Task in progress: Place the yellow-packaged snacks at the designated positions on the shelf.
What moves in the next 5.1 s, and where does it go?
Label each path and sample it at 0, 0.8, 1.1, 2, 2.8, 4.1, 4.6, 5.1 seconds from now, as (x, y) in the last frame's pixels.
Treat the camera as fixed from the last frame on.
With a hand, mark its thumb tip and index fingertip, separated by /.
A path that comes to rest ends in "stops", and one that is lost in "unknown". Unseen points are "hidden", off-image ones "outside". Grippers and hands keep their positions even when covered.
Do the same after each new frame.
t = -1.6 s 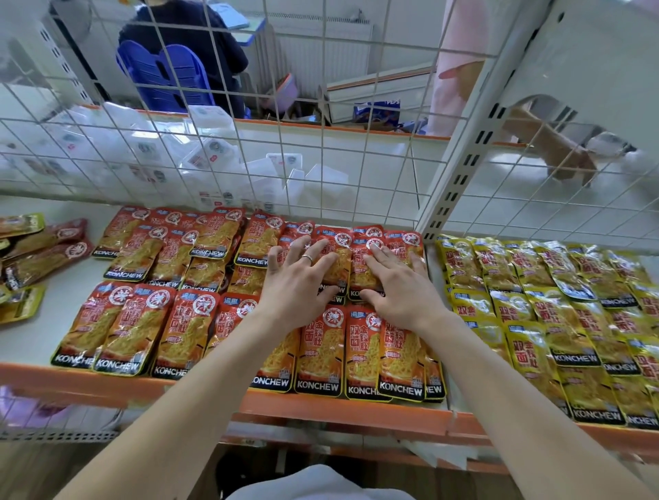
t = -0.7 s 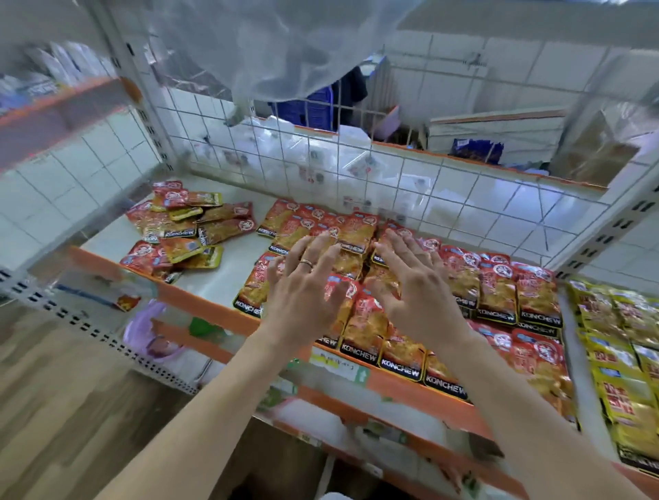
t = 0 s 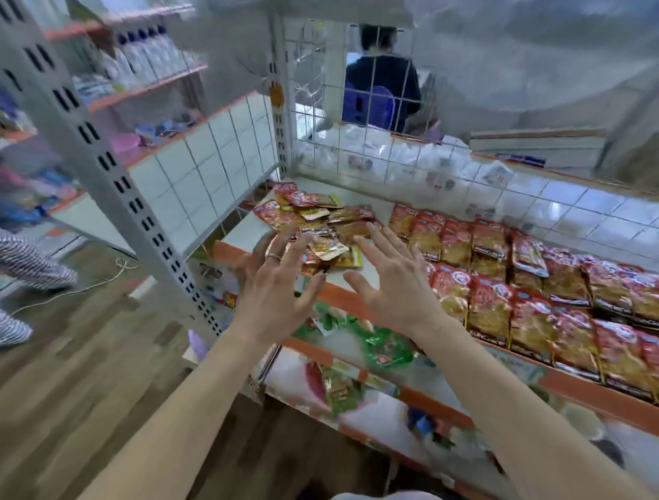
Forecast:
red KONCHEW snack packet: (285, 192) (285, 192) (285, 192) (286, 193) (294, 187) (286, 206) (303, 234) (315, 248)
red KONCHEW snack packet: (313, 200) (313, 200) (313, 200) (307, 208) (323, 203) (340, 200) (358, 228) (375, 257)
left hand: (323, 274)/(308, 234) (314, 241)/(297, 207) (313, 245)/(295, 216) (282, 192)/(274, 184) (286, 177)/(284, 172) (288, 186)/(286, 178) (318, 209)/(307, 209) (321, 239)/(316, 226)
right hand: (346, 269)/(355, 231) (334, 240)/(339, 210) (332, 240)/(335, 212) (303, 208)/(308, 184) (324, 203)/(325, 193) (345, 185)/(341, 178) (369, 214)/(366, 210) (379, 253)/(380, 237)

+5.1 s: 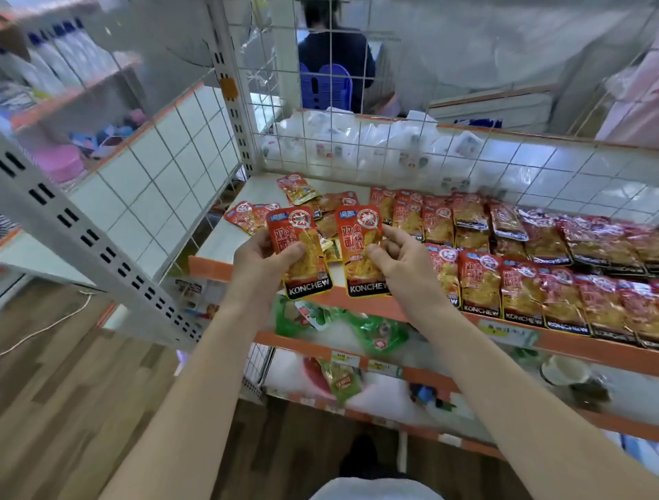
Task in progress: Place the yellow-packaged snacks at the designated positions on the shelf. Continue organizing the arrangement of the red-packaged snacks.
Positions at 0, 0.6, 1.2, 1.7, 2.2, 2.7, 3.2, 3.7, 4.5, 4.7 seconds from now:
red KONCHEW snack packet: (299, 252) (354, 303) (437, 273) (497, 236) (445, 214) (400, 193) (404, 201) (406, 209) (411, 204) (411, 204)
red KONCHEW snack packet: (362, 250) (431, 313) (513, 290) (568, 244) (509, 218) (450, 199) (441, 211) (438, 214) (438, 208) (438, 208)
left hand: (305, 244)/(297, 230) (364, 295)/(357, 283) (446, 267)/(439, 253) (503, 231)/(496, 220) (447, 207)/(446, 202) (404, 184)/(400, 180) (408, 188)/(404, 188) (411, 195)/(392, 198) (418, 215)/(397, 207) (419, 213)/(399, 205)
right hand: (368, 248)/(367, 232) (432, 308)/(437, 297) (522, 285)/(525, 284) (584, 238)/(582, 231) (522, 210)/(524, 205) (461, 193)/(465, 188) (450, 199)/(457, 197) (449, 202)/(461, 204) (430, 221)/(434, 198) (430, 220)/(435, 197)

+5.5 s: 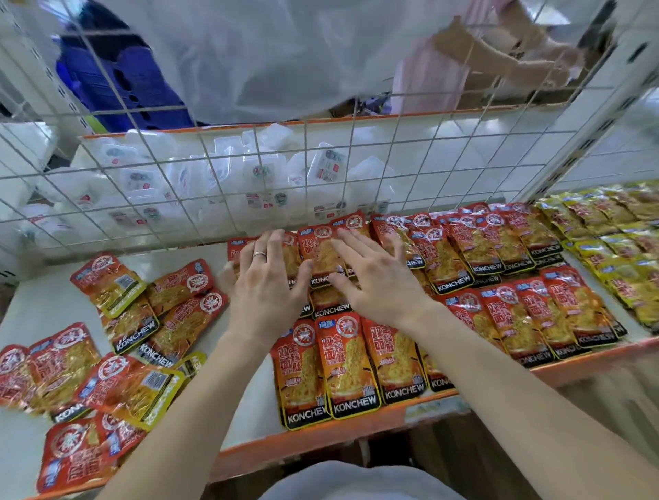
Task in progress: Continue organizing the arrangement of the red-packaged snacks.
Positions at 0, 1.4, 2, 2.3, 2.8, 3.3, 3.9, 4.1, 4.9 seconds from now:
left hand: (307, 259)/(277, 230) outside outside outside outside outside outside outside outside
right hand: (330, 271)/(330, 235) outside outside outside outside outside outside outside outside

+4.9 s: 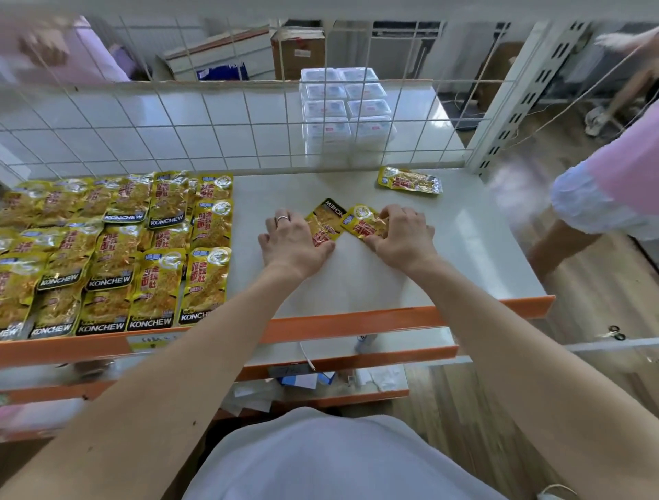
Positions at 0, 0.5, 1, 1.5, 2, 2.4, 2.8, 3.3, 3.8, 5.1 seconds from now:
yellow KONCHEW snack packet: (323, 222) (328, 207) (290, 217) (157, 240) outside outside outside outside (31, 281) (60, 290)
yellow KONCHEW snack packet: (366, 224) (389, 192) (346, 191) (220, 201) (51, 262) outside outside (19, 254) (93, 266) (117, 286)
left hand: (332, 239)/(299, 221) (302, 219)/(320, 183) (284, 207)/(277, 190) (143, 229)/(143, 216) outside outside outside outside (14, 270)/(7, 267) (54, 285)/(20, 278)
right hand: (365, 234)/(383, 213) (404, 194)/(398, 182) (355, 194)/(352, 181) (223, 204)/(217, 197) (36, 263)/(24, 259) outside outside (9, 248)/(10, 243) (91, 259)/(94, 257) (116, 281)/(137, 263)

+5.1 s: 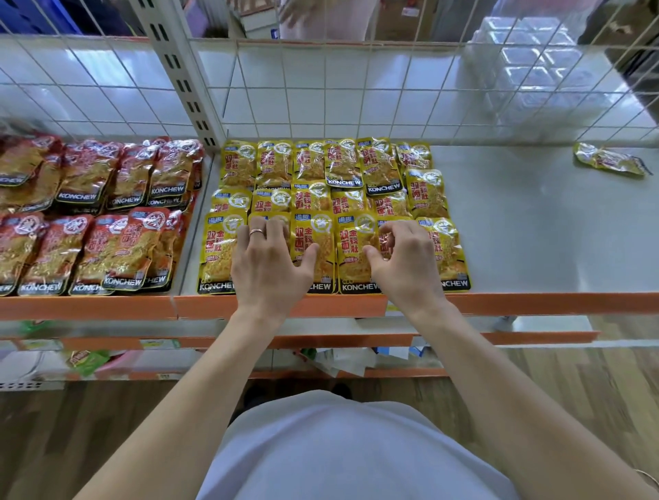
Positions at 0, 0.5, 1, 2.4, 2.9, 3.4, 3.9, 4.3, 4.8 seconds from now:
left hand: (314, 245)/(283, 237) (324, 275)/(321, 235) (325, 275)/(321, 236) (200, 252)/(170, 212) outside outside outside outside outside
right hand: (365, 245)/(380, 229) (342, 275)/(343, 232) (343, 278)/(344, 232) (216, 247)/(210, 200) (32, 300)/(25, 240) outside outside outside outside

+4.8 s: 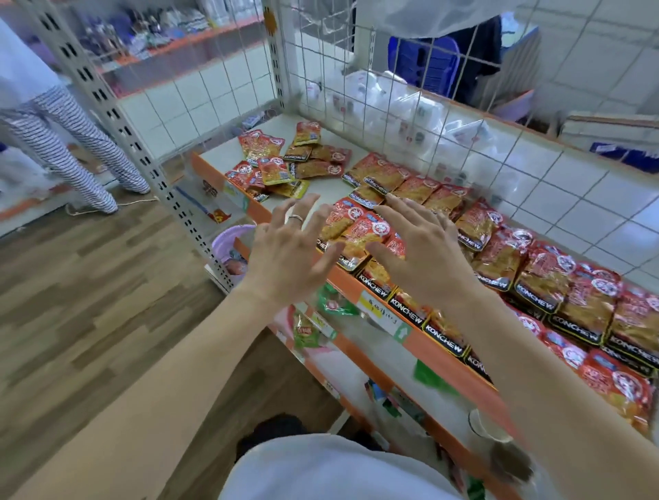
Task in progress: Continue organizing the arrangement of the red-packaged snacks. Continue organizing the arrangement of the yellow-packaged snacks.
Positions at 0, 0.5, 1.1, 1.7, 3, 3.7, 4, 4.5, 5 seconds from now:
red KONCHEW snack packet: (251, 144) (251, 144) (251, 144) (248, 140) (250, 110) (307, 138) (338, 164) (396, 232) (448, 242)
red KONCHEW snack packet: (274, 170) (274, 170) (274, 170) (271, 153) (295, 136) (349, 163) (392, 191) (466, 265) (514, 282)
left hand: (341, 239)/(325, 205) (290, 220)/(277, 193) (240, 173)/(230, 150) (240, 148)/(239, 143) (244, 96)/(239, 81) (300, 114)/(299, 104) (334, 141)/(334, 138) (401, 212)/(400, 210) (455, 219)/(454, 216)
right hand: (368, 240)/(376, 202) (315, 218)/(322, 185) (251, 177)/(261, 153) (264, 160)/(275, 150) (289, 146)/(297, 127) (349, 162)/(349, 150) (395, 183)/(397, 177) (472, 261)/(469, 253) (519, 277)/(519, 269)

